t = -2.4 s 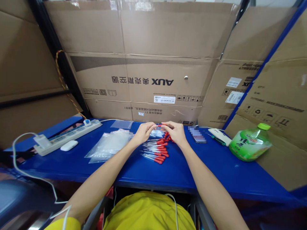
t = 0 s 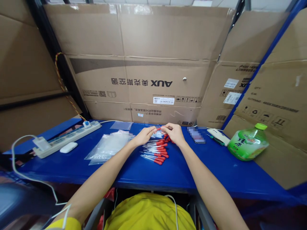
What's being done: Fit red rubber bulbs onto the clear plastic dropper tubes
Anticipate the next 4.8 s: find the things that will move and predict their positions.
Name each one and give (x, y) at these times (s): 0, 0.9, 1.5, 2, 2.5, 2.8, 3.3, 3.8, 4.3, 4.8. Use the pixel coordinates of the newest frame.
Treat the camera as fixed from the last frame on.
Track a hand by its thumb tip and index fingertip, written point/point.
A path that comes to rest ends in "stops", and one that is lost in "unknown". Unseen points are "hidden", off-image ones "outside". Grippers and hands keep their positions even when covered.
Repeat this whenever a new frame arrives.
clear plastic dropper tube: (156, 130) (154, 135) (152, 140) hidden hidden hidden hidden hidden hidden hidden
red rubber bulb: (163, 128) (160, 135) (160, 139) hidden hidden hidden hidden hidden hidden hidden
clear plastic dropper tube: hidden hidden hidden hidden hidden hidden hidden (153, 134) (156, 127) (155, 127)
red rubber bulb: hidden hidden hidden hidden hidden hidden hidden (180, 138) (163, 128) (161, 127)
left hand: (157, 130)/(155, 135) (157, 135)/(156, 137) (151, 137)/(153, 137) (152, 138)/(153, 138) (153, 137)/(154, 139) (152, 139)/(154, 139) (152, 139)/(153, 140) (153, 137)/(153, 137) (157, 128)/(157, 129) (158, 127)/(159, 131)
right hand: (160, 128)/(161, 129) (160, 136)/(161, 135) (159, 139)/(161, 141) (172, 130)/(172, 132) (180, 147)/(182, 142) (181, 147)/(183, 143) (179, 143)/(182, 139) (180, 139)/(181, 140) (164, 128)/(164, 128) (161, 128)/(161, 128)

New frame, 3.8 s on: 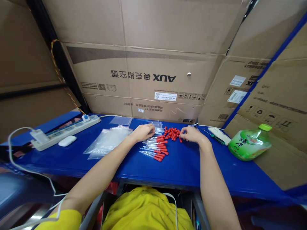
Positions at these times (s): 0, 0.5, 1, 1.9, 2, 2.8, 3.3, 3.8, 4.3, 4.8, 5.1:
clear plastic dropper tube: (153, 131) (156, 124) (156, 124) (155, 127) (155, 127) (155, 125) (156, 126) (155, 127) (158, 121) (153, 123) (150, 123)
red rubber bulb: (180, 135) (164, 124) (162, 123) (160, 126) (160, 127) (162, 125) (162, 126) (162, 127) (166, 122) (161, 125) (157, 125)
left hand: (153, 133)/(153, 133) (157, 124)/(157, 126) (159, 124)/(160, 128) (158, 128)/(160, 129) (158, 129)/(160, 130) (157, 125)/(158, 129) (158, 127)/(159, 130) (158, 129)/(159, 130) (153, 118)/(156, 121) (143, 114)/(144, 122) (140, 115)/(141, 121)
right hand: (180, 137)/(181, 137) (165, 125)/(164, 125) (162, 125)/(162, 125) (159, 127)/(160, 128) (159, 128)/(160, 128) (160, 126)/(160, 124) (160, 126)/(160, 126) (160, 128)/(159, 127) (163, 124)/(163, 123) (158, 128)/(157, 125) (157, 128)/(157, 126)

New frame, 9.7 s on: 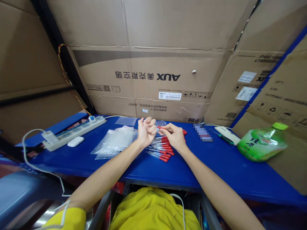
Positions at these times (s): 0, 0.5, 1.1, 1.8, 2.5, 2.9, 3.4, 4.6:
clear plastic dropper tube: (156, 127) (156, 127) (155, 127) (160, 128) (162, 134) hidden hidden hidden
red rubber bulb: (161, 128) (160, 128) (160, 127) (168, 129) (169, 133) hidden hidden hidden
right hand: (160, 130)/(161, 130) (160, 130)/(161, 131) (159, 129)/(161, 130) (168, 129)/(168, 130) (168, 132)/(168, 134) (178, 129)/(177, 131) (178, 135)/(179, 136) (182, 132)/(182, 131)

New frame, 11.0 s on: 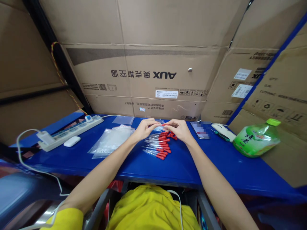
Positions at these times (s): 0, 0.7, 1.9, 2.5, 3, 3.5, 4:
clear plastic dropper tube: (159, 125) (158, 124) (158, 131) hidden hidden hidden hidden
red rubber bulb: hidden hidden hidden hidden (172, 129) (177, 126) (165, 123)
left hand: (160, 125)/(162, 126) (161, 124)/(162, 126) (155, 129)/(157, 130) (154, 131)/(155, 131) (154, 126)/(155, 126) (160, 125)/(158, 128) (160, 125)/(160, 129)
right hand: (164, 126)/(165, 126) (164, 126)/(164, 125) (165, 131)/(164, 130) (176, 130)/(173, 130) (173, 130)/(171, 130) (177, 128)/(176, 127) (165, 126)/(165, 124)

